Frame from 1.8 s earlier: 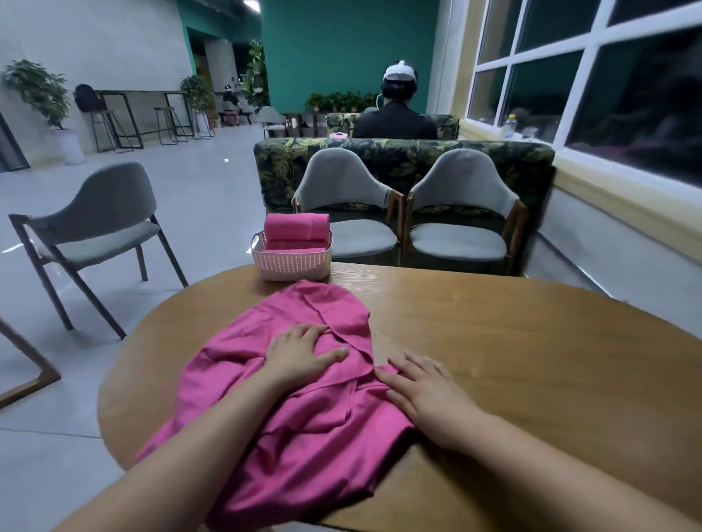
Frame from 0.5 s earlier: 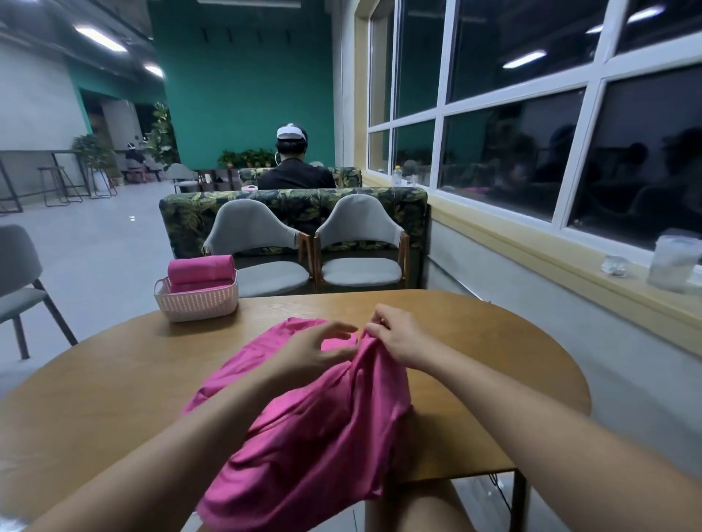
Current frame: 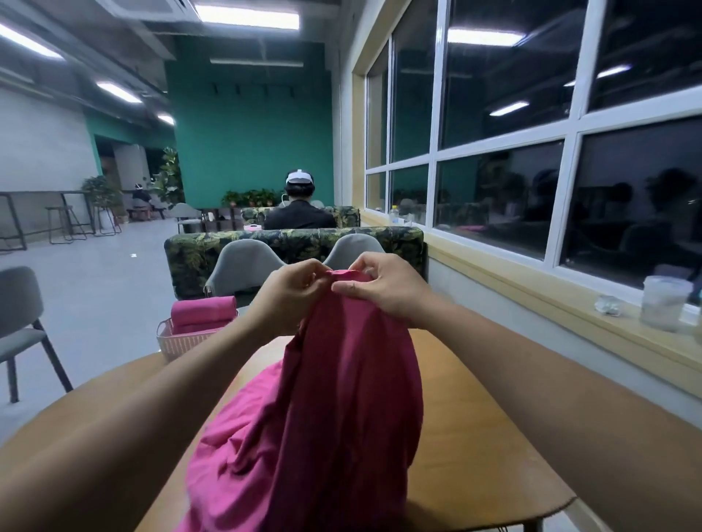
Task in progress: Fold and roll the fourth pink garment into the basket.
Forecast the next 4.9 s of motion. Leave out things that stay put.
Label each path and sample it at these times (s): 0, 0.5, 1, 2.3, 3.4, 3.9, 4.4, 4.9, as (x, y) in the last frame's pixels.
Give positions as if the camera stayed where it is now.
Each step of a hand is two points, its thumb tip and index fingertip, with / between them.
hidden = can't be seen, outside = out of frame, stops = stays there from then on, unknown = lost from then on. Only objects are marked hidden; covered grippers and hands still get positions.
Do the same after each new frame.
large pink garment: (324, 417) (328, 365) (347, 343) (379, 374) (361, 380) (365, 378) (355, 391) (362, 366)
left hand: (330, 280)/(333, 283) (304, 205)/(290, 222) (282, 223)/(271, 221) (350, 262)/(360, 286) (342, 278)/(342, 261) (329, 263)/(330, 269) (339, 217)/(328, 225) (314, 245)/(305, 260)
right hand: (335, 285)/(349, 282) (373, 201)/(382, 213) (415, 165)/(419, 172) (402, 171)/(408, 190) (360, 173)/(361, 176) (378, 194)/(381, 177) (346, 236)/(346, 242) (391, 207)/(398, 220)

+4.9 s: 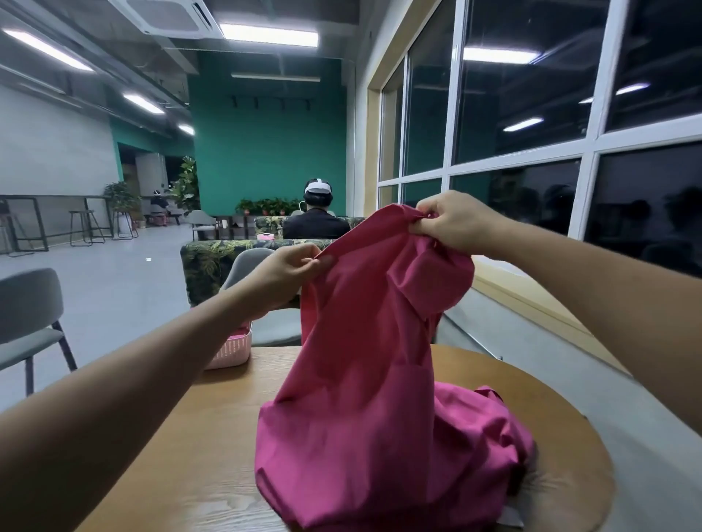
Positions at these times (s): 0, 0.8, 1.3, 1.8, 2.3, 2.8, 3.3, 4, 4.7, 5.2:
large pink garment: (378, 384) (374, 372) (371, 374) (370, 393) (376, 389) (371, 384) (380, 416) (394, 424) (395, 418) (404, 427)
left hand: (333, 261)/(323, 274) (310, 249)/(304, 245) (256, 253)/(263, 247) (288, 267)/(285, 277) (300, 288)/(297, 293) (310, 280)/(305, 271) (318, 333)/(313, 326) (333, 383)/(327, 369) (328, 378)/(324, 372) (346, 414)/(344, 404)
right hand: (409, 226)/(416, 238) (460, 211)/(469, 223) (466, 210)/(475, 223) (450, 259)/(457, 269) (432, 290)/(436, 299) (407, 289)/(427, 268) (411, 347)/(409, 336) (432, 370)/(437, 374) (450, 380)/(452, 382) (479, 429)/(482, 435)

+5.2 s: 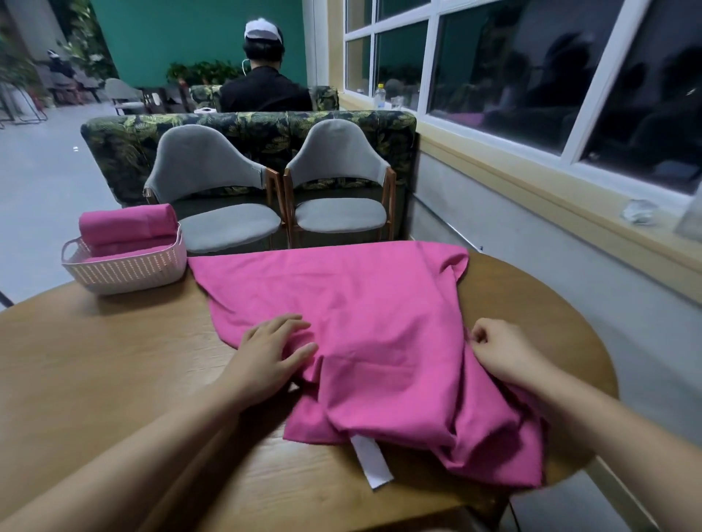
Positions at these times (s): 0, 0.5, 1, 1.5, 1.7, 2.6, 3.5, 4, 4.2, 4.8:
large pink garment: (384, 346) (383, 360) (368, 327) (372, 321) (383, 325) (397, 325) (412, 319) (418, 316) (413, 317) (410, 326)
left hand: (312, 344)/(309, 327) (306, 370)/(312, 344) (295, 318)/(291, 299) (294, 329)/(286, 304) (298, 344)/(294, 319) (308, 374)/(302, 361) (355, 388)/(352, 374) (410, 359)/(415, 347) (394, 310)/(395, 305) (409, 323)/(391, 315)
right hand: (473, 344)/(476, 352) (450, 369)/(447, 358) (410, 335)/(414, 337) (418, 331)/(424, 322) (447, 345)/(457, 334) (521, 305)/(519, 320) (541, 305)/(537, 310) (550, 258)/(541, 259) (561, 253)/(551, 254) (493, 283)/(494, 294)

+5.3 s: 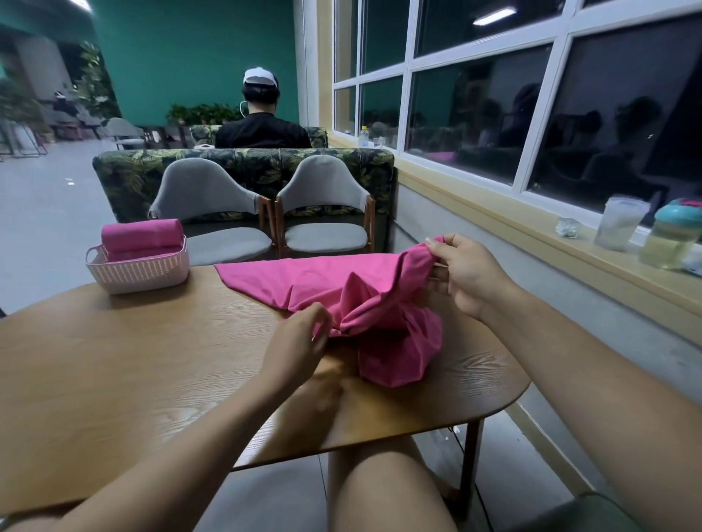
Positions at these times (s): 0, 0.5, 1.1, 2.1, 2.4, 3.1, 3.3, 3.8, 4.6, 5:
large pink garment: (360, 298) (358, 298) (338, 327) (353, 332) (350, 326) (323, 305) (320, 306) (321, 304) (368, 316) (367, 340)
left hand: (329, 326)/(328, 327) (340, 323)/(337, 323) (335, 275)/(334, 274) (347, 410)/(329, 352) (326, 382)/(321, 352) (274, 338)/(267, 342) (270, 298)/(264, 315) (325, 305)/(310, 289) (318, 268)/(321, 265) (360, 309)/(364, 305)
right hand: (427, 242)/(425, 246) (431, 238)/(428, 239) (413, 245)/(410, 256) (393, 323)/(395, 318) (377, 364)/(377, 342) (354, 321)/(348, 313) (328, 331)/(340, 303) (387, 255)/(373, 261) (473, 274)/(442, 269) (375, 335)/(378, 328)

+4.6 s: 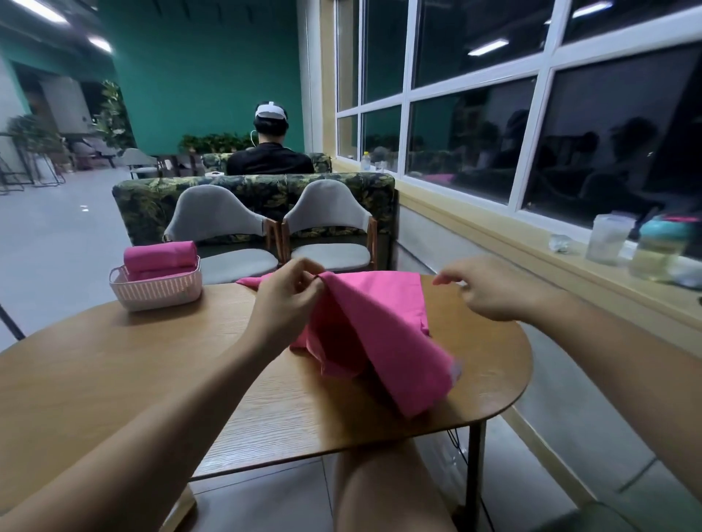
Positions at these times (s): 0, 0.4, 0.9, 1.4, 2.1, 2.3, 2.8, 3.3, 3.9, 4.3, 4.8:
large pink garment: (367, 324) (366, 345) (361, 331) (360, 312) (345, 365) (340, 362) (337, 334) (348, 351) (351, 363) (351, 354) (347, 352)
left hand: (322, 281)/(325, 279) (360, 317)/(363, 313) (312, 363)/(323, 349) (274, 270)/(276, 266) (286, 355)/(288, 344) (292, 369)/(290, 355) (299, 343)/(298, 333) (309, 365)/(306, 341) (295, 382)/(287, 357) (258, 357)/(251, 350) (216, 383)/(219, 390)
right hand: (462, 285)/(434, 281) (374, 340)/(377, 334) (399, 298)/(393, 305) (430, 271)/(426, 282) (381, 360)/(377, 348) (367, 369)/(371, 347) (364, 336)/(368, 320) (386, 350)/(390, 330) (394, 361)/(399, 337) (376, 338)/(382, 325) (354, 325)/(362, 318)

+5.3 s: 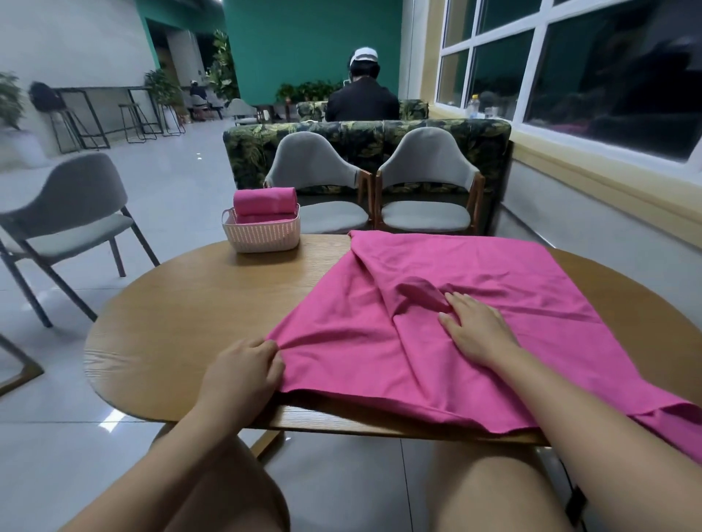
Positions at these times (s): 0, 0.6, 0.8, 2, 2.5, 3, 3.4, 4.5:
large pink garment: (450, 327) (447, 333) (442, 337) (434, 346) (429, 328) (408, 308) (400, 306) (423, 307)
left hand: (279, 356)/(271, 365) (341, 311)/(339, 299) (359, 304)/(354, 288) (349, 327)/(336, 300) (341, 271)/(333, 263) (347, 241)/(343, 241) (317, 227)/(318, 225) (348, 231)/(343, 237)
right hand: (441, 313)/(449, 293) (446, 312)/(452, 288) (423, 305)/(432, 287) (436, 324)/(446, 294) (404, 263)/(408, 256) (392, 251)/(395, 244) (396, 249)/(400, 245) (439, 241)/(445, 237)

